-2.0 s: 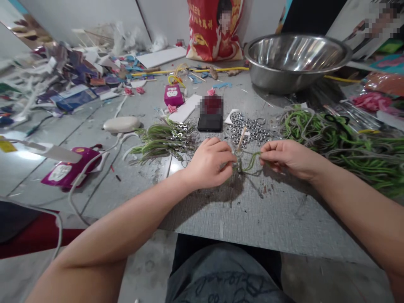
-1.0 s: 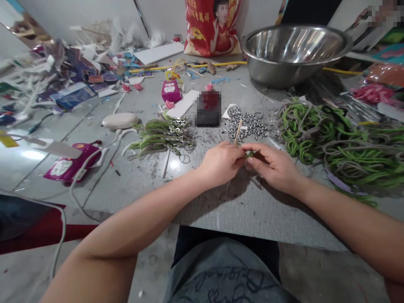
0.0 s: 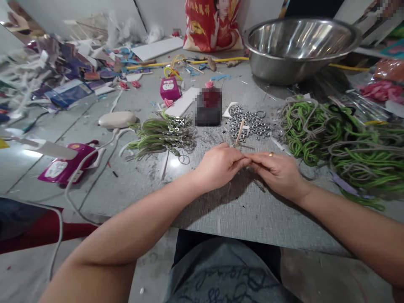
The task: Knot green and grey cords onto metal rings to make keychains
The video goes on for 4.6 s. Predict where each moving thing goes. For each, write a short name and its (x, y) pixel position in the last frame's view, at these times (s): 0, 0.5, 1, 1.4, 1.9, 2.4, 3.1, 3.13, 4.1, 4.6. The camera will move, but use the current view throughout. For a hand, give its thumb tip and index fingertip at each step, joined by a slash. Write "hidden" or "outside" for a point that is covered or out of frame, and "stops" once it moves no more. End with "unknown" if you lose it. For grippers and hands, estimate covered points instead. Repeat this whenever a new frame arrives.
green and grey cord keychain: (246, 162) (243, 161) (241, 165) (241, 165) (240, 165) (240, 164) (241, 167) (241, 167) (240, 168) (236, 168)
left hand: (248, 160)/(236, 169) (240, 166)/(233, 170) (233, 172)/(229, 174) (234, 173)/(229, 175) (236, 172)/(231, 173) (235, 171)/(231, 174) (235, 172)/(234, 172) (235, 172)/(234, 172) (233, 171)/(232, 176) (218, 171)/(219, 175)
right hand: (249, 163)/(238, 159) (248, 166)/(244, 169) (248, 170)/(246, 174) (246, 171)/(244, 174) (243, 171)/(241, 174) (243, 173)/(239, 172) (246, 173)/(245, 177) (245, 173)/(245, 177) (242, 175)/(240, 173) (242, 176)/(241, 169)

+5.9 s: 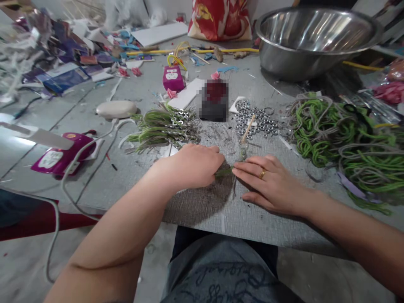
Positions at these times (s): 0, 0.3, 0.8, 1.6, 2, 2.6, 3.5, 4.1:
green and grey cord keychain: (235, 168) (235, 168) (240, 162) (248, 163) (248, 165) (257, 166) (247, 165) (246, 166)
left hand: (207, 171)/(212, 169) (208, 163)/(205, 169) (237, 145)/(236, 148) (247, 154)/(246, 156) (248, 152)/(246, 150) (253, 163)/(256, 163) (239, 165)/(238, 170) (237, 169)/(234, 175)
right hand: (243, 195)/(234, 173) (241, 201)/(232, 178) (244, 193)/(237, 178) (250, 172)/(254, 162) (255, 163)/(254, 168) (261, 161)/(262, 173) (248, 172)/(253, 171) (250, 172)/(249, 174)

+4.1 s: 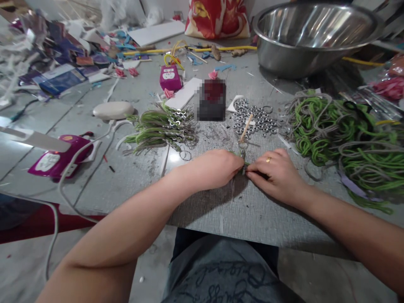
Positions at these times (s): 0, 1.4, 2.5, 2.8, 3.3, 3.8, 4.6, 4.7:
left hand: (236, 169)/(232, 175) (238, 172)/(240, 171) (221, 168)/(220, 173) (215, 167)/(213, 173) (246, 172)/(249, 168) (241, 171)/(244, 170) (236, 175)/(240, 170) (236, 174)/(240, 169)
right hand: (249, 172)/(247, 174) (252, 170)/(254, 176) (257, 165)/(257, 171) (261, 163)/(262, 168) (258, 165)/(259, 170) (263, 160)/(262, 165) (263, 161)/(256, 160) (262, 170)/(252, 173)

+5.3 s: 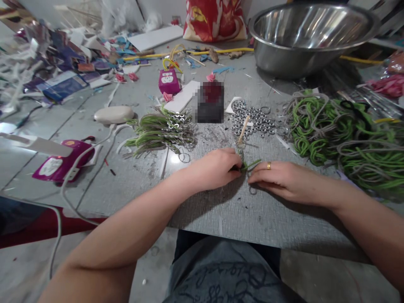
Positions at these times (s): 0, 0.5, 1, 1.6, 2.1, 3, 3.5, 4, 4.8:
left hand: (237, 173)/(238, 172) (237, 174)/(238, 174) (237, 174)/(237, 172) (235, 175)/(238, 174) (236, 172)/(236, 172) (236, 170)/(239, 171) (243, 172)/(240, 169) (251, 184)/(239, 168) (252, 192)/(240, 166)
right hand: (257, 185)/(248, 187) (248, 177)/(246, 181) (247, 167)/(244, 170) (247, 168)/(244, 172) (244, 175)/(238, 171) (244, 169)/(247, 171) (242, 181)/(249, 166) (252, 162)/(252, 165) (252, 152)/(252, 157)

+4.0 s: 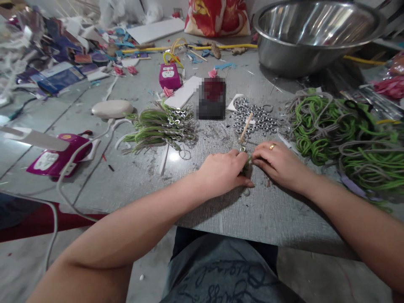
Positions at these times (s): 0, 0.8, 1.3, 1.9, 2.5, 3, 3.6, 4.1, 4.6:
left hand: (251, 182)/(240, 166) (253, 191)/(241, 164) (248, 178)/(241, 165) (234, 157)/(239, 162) (234, 158)/(242, 161) (250, 164)/(248, 159) (243, 161)/(244, 164) (239, 161)/(242, 163) (238, 164)/(241, 168)
right hand: (253, 161)/(252, 163) (253, 151)/(253, 155) (256, 151)/(254, 152) (245, 183)/(241, 180) (240, 183)/(239, 188) (253, 156)/(254, 159) (250, 159)/(251, 154) (247, 168)/(251, 167) (247, 173)/(247, 171)

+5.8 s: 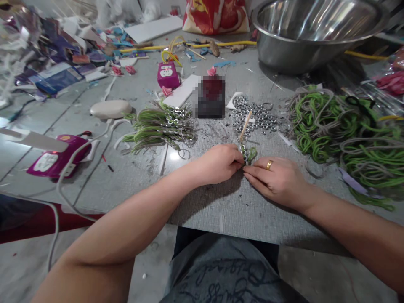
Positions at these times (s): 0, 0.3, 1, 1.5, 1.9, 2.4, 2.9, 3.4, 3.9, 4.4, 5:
green and grey cord keychain: (247, 157) (247, 157) (248, 157) (247, 160) (244, 158) (246, 156) (243, 156) (243, 157) (243, 157) (243, 160) (242, 162)
left hand: (237, 164)/(241, 169) (238, 164)/(241, 169) (240, 171)/(240, 166) (248, 173)/(241, 161) (244, 176)/(238, 149) (243, 179)/(224, 146) (235, 162)/(228, 145) (233, 160)/(231, 164) (228, 165)/(233, 163) (223, 167)/(234, 159) (239, 170)/(228, 165)
right hand: (248, 175)/(243, 173) (246, 176)/(243, 173) (253, 171)/(249, 172) (252, 166)/(249, 155) (248, 169)/(248, 150) (252, 174)/(271, 146) (257, 163)/(255, 150) (251, 158)/(250, 163) (250, 161)/(249, 162) (257, 162)/(260, 167) (245, 168)/(248, 164)

